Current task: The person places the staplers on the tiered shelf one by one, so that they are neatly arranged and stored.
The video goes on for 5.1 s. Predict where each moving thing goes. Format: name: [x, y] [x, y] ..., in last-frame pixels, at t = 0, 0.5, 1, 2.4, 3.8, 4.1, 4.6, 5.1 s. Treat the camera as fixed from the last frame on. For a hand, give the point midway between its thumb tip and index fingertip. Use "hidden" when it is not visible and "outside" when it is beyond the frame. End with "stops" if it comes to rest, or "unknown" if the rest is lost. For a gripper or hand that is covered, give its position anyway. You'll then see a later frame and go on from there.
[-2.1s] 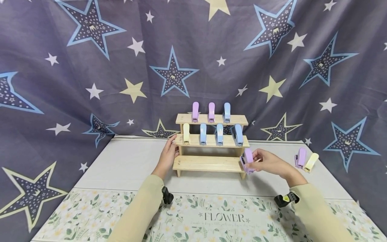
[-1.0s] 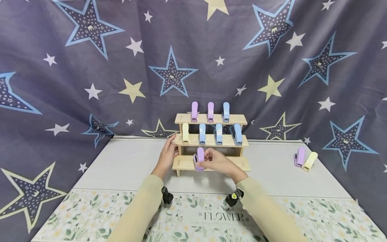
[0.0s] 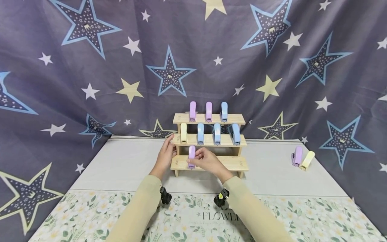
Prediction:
pale yellow stapler: [308, 160] [308, 160] [308, 160] hidden [307, 160] [308, 160] [308, 159] [300, 151]
right hand: [188, 158] [188, 157] [203, 159] unknown

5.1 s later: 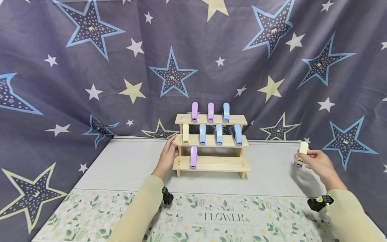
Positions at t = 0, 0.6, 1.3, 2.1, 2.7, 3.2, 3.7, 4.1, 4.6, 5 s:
pale yellow stapler: [302, 152] [271, 153] [236, 162] [213, 157] stops
right hand: [297, 153] [267, 156] [233, 164] [209, 160] [206, 159] [208, 158] [218, 161] [234, 160] [264, 152] [289, 151]

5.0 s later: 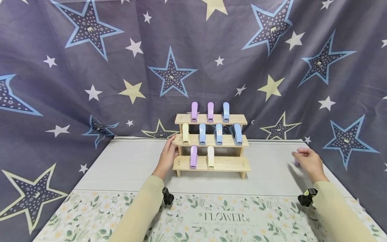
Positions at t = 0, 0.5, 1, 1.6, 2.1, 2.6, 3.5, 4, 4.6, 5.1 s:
purple stapler: [299, 157] [300, 156] [300, 157] [299, 157] [297, 158] [286, 157] [251, 160] [237, 161] [230, 159] [228, 158]
right hand: [289, 151] [298, 155] [296, 156] [291, 157] [291, 158] [281, 157] [247, 160] [233, 161] [226, 159] [224, 158]

